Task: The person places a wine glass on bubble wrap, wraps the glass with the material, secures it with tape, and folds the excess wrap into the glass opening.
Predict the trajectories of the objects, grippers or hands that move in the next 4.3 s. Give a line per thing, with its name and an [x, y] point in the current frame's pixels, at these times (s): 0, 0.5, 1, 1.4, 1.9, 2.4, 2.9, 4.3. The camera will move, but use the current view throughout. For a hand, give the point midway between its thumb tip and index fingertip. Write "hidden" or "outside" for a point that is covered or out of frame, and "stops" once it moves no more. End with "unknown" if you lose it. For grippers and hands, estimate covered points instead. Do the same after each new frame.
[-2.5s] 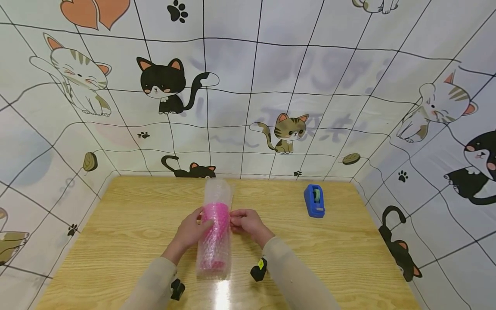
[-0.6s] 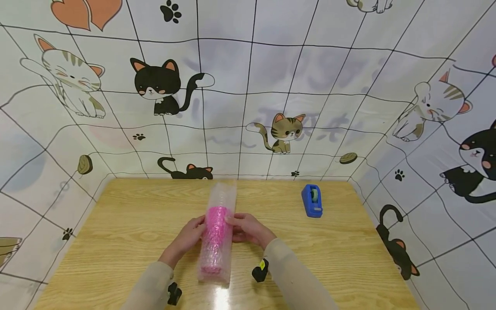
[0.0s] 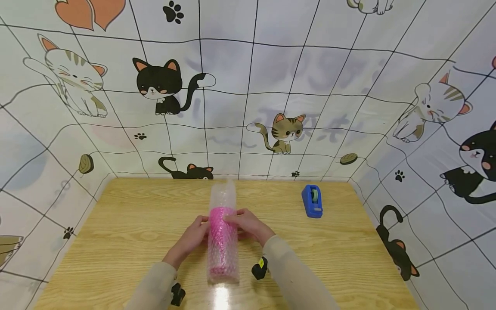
right hand: [232, 217] [232, 218] [232, 218] [233, 218] [233, 218] [233, 219] [239, 218] [323, 200]

